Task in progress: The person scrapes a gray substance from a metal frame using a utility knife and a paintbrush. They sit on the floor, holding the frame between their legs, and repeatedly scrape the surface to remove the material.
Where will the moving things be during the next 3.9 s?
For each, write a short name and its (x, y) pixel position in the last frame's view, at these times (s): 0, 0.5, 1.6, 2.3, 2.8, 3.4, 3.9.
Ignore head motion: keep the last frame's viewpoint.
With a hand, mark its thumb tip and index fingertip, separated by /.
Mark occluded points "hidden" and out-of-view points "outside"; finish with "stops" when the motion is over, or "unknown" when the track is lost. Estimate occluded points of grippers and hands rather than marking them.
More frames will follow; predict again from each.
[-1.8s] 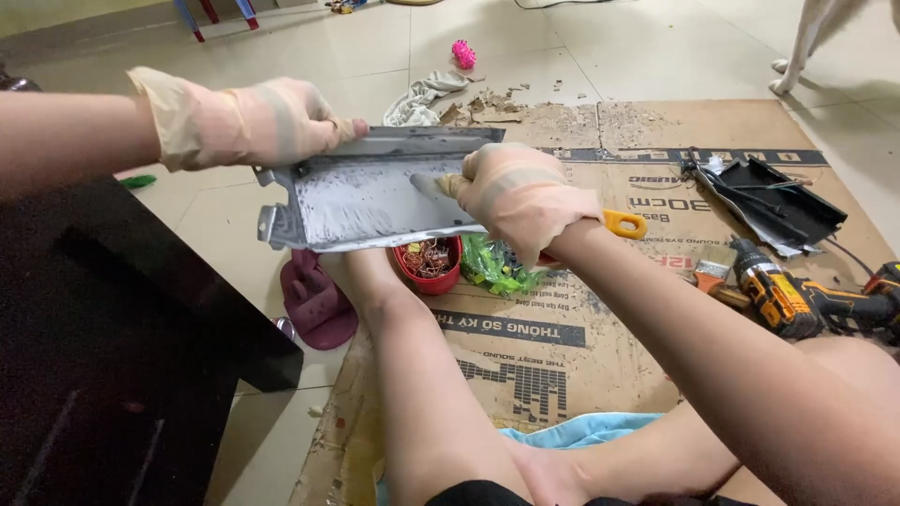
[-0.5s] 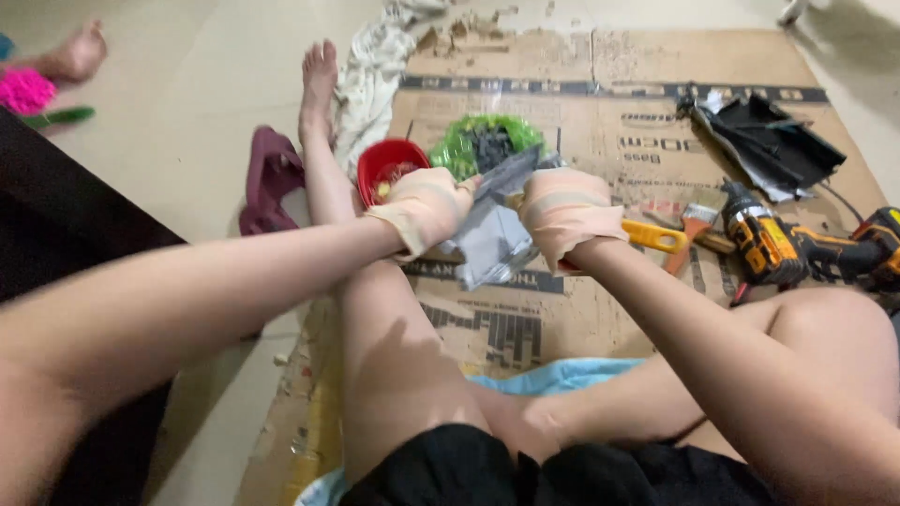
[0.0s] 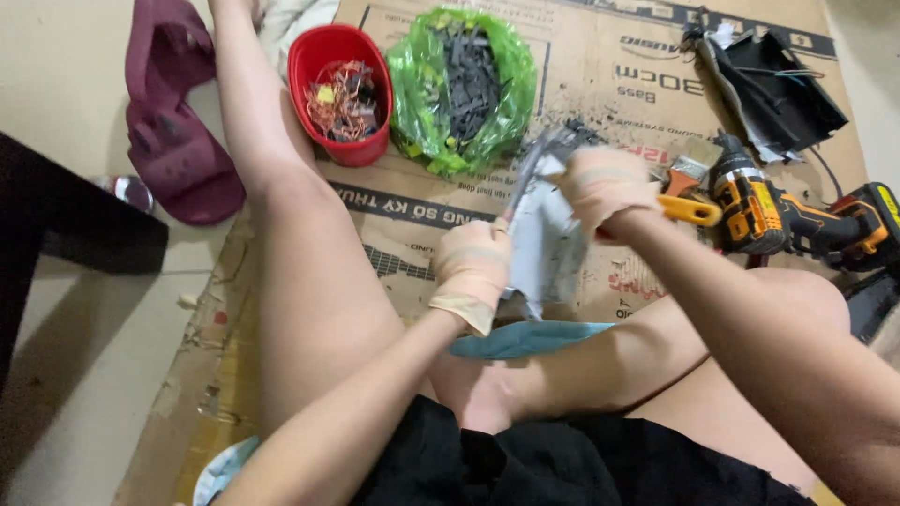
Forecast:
gray metal frame: (546, 225) (556, 237) (561, 248) (562, 246) (564, 260) (573, 256) (567, 262)
yellow-handled knife: (633, 197) (633, 205) (637, 210) (641, 214) (636, 216) (648, 205) (654, 205)
left hand: (498, 222)/(488, 252) (515, 243)/(508, 263) (515, 261)/(511, 279) (516, 259)/(515, 278) (522, 269)/(519, 292) (526, 269)/(523, 288) (520, 274)/(519, 294)
right hand: (557, 183)/(578, 195) (582, 211)/(590, 195) (581, 197)/(591, 195) (584, 199)/(589, 201) (581, 210)/(588, 205) (582, 192)/(602, 200) (590, 206)/(601, 208)

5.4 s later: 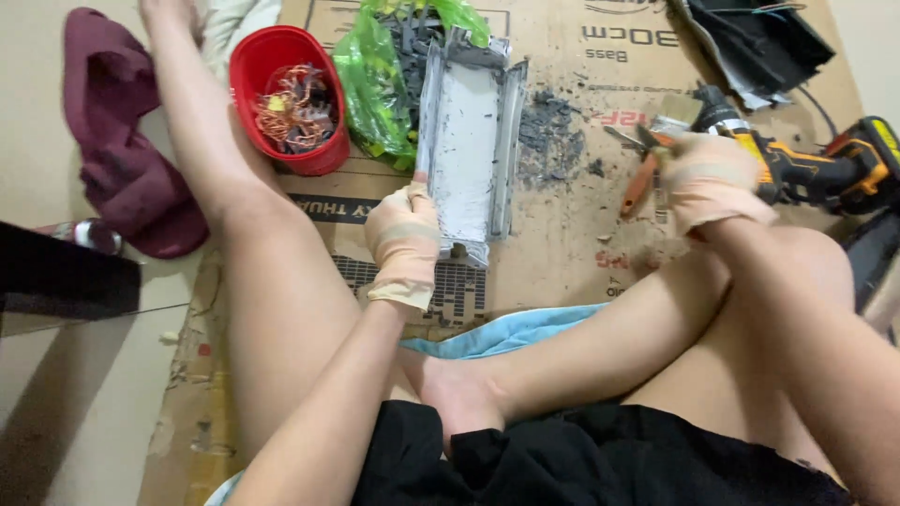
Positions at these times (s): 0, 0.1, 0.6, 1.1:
gray metal frame: (468, 143) (454, 140) (418, 131) (412, 119)
yellow-handled knife: (710, 176) (708, 179) (691, 203) (678, 208)
left hand: (422, 179)/(422, 196) (406, 182)/(411, 190) (369, 167)/(384, 209) (365, 144)/(366, 185)
right hand: (631, 149)/(638, 162) (646, 155)/(650, 164) (625, 213)/(628, 220) (637, 150)/(651, 151)

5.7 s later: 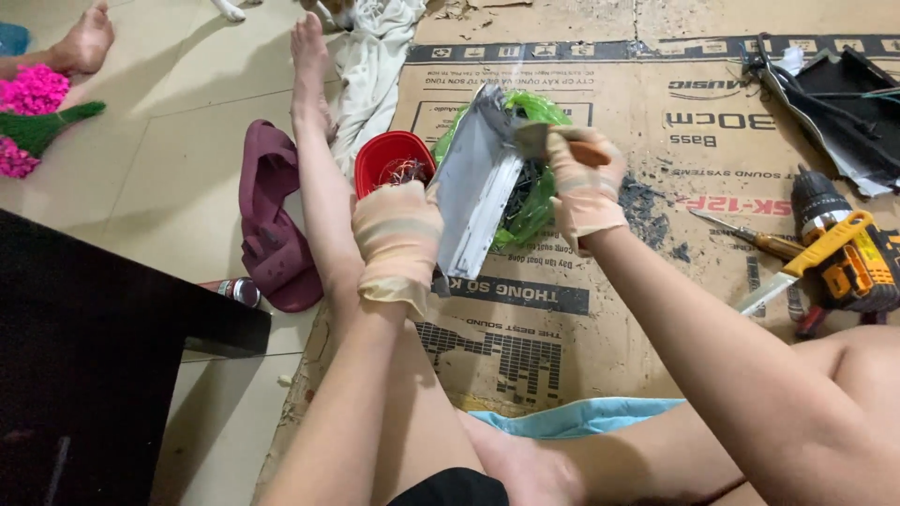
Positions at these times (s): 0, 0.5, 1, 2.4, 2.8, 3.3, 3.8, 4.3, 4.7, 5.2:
gray metal frame: (475, 186) (485, 197) (500, 213) (479, 115) (475, 149) (487, 198) (476, 214) (508, 212) (602, 295) (612, 287)
orange-handled paintbrush: (560, 146) (547, 144) (554, 141) (515, 152) (548, 146) (519, 139) (529, 150) (677, 136) (757, 196) (739, 209)
left hand: (430, 181)/(421, 209) (446, 199)/(435, 224) (468, 212)/(457, 237) (433, 146)/(435, 158) (438, 164)/(431, 182) (446, 175)/(442, 200) (426, 199)/(422, 213) (451, 213)/(457, 224) (539, 277)/(529, 291) (545, 280)/(544, 287)
right hand: (554, 126)/(558, 123) (538, 121)/(546, 121) (552, 118)/(573, 138) (496, 146)/(518, 137) (523, 136)/(522, 130) (504, 136)/(501, 125) (523, 147)/(528, 134) (654, 154)/(652, 142) (741, 205)/(739, 193) (816, 250)/(801, 209)

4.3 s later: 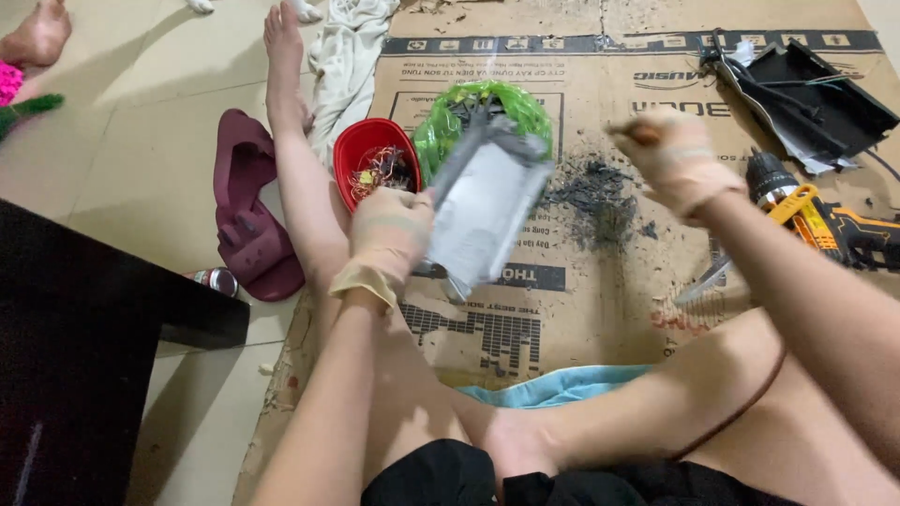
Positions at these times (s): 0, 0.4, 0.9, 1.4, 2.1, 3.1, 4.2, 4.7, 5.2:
gray metal frame: (482, 204) (571, 284) (580, 277) (580, 282) (567, 272) (563, 277) (565, 275) (565, 269) (568, 267)
yellow-handled knife: (752, 236) (752, 236) (752, 236) (817, 234) (632, 260) (615, 264) (622, 263) (622, 264) (629, 260)
orange-handled paintbrush: (640, 134) (709, 192) (690, 202) stops
left hand: (427, 204)/(433, 216) (512, 267)/(502, 281) (518, 271)/(516, 277) (521, 274)/(514, 272) (491, 266)/(483, 274) (481, 254)/(473, 256) (494, 297)/(472, 306) (486, 277)/(457, 288) (489, 290)/(483, 296)
right hand: (619, 151)/(618, 139) (697, 200)/(695, 188) (761, 242)/(749, 204) (779, 252)/(762, 226) (610, 288)/(605, 270) (590, 280)/(602, 284) (592, 277)/(603, 278) (595, 280)/(605, 279) (599, 274)/(607, 270)

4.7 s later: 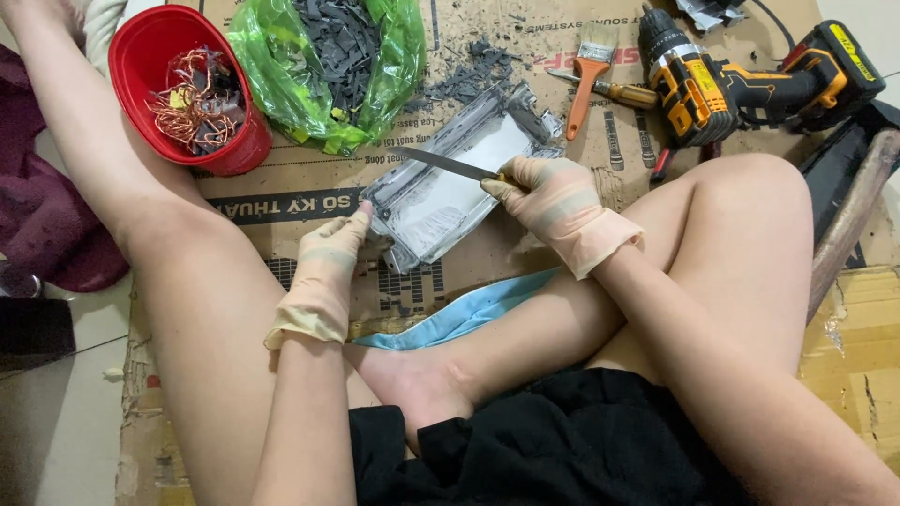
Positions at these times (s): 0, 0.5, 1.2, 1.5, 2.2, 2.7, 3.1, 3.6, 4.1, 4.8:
gray metal frame: (460, 179) (461, 177) (461, 175) (460, 177) (476, 169) (465, 164) (457, 172) (462, 170) (450, 175) (478, 167)
yellow-handled knife: (503, 180) (509, 172) (505, 179) (504, 173) (509, 197) (519, 177) (522, 181) (536, 168) (584, 127) (482, 228)
left hand: (371, 203)/(344, 220) (375, 219)/(371, 227) (382, 219)/(376, 225) (381, 220)/(370, 224) (391, 212)/(379, 216) (371, 206)/(368, 216) (382, 222)/(370, 232) (393, 228)/(378, 234) (335, 198)/(338, 230) (412, 223)/(396, 238)
right hand: (489, 190)/(500, 185) (492, 181)/(501, 174) (500, 191)/(502, 185) (496, 190)/(506, 181) (483, 213)/(501, 199) (479, 173)/(481, 163) (500, 181)/(494, 183) (490, 163)/(521, 170) (547, 112)/(569, 113) (449, 224)/(464, 218)

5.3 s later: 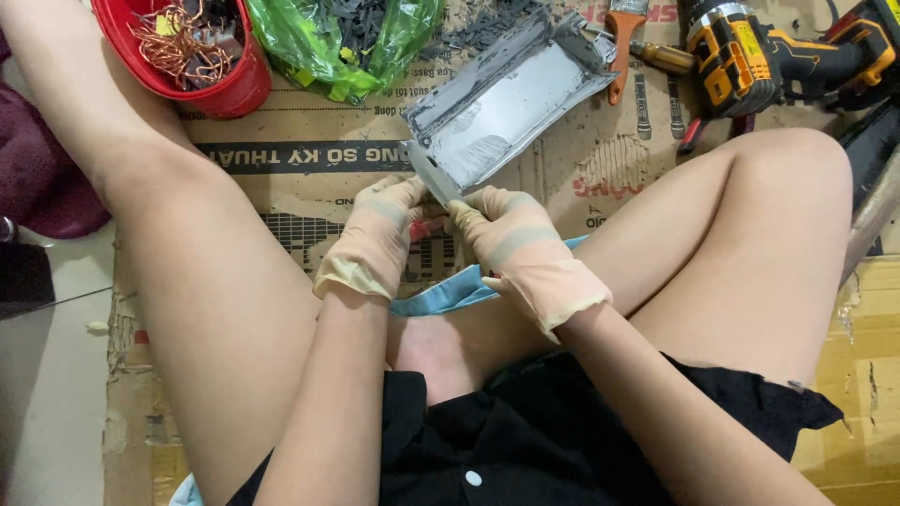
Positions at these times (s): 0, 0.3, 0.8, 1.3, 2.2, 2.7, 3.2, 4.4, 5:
yellow-handled knife: (478, 232) (468, 237) (464, 260) (463, 270) (478, 271) (483, 282) (468, 286) (460, 277) (469, 278)
left hand: (419, 168)/(412, 178) (436, 170)/(420, 178) (419, 149)/(410, 178) (413, 156)/(400, 184) (422, 135)/(418, 165) (419, 145)/(420, 167) (424, 133)/(422, 165) (403, 132)/(424, 170) (418, 141)/(426, 167)
right hand: (450, 206)/(457, 213) (448, 205)/(447, 229) (448, 220)/(445, 241) (450, 223)/(451, 235) (469, 228)/(465, 235) (445, 228)/(455, 231) (446, 230)/(445, 243) (443, 219)/(440, 226) (446, 223)/(457, 230)

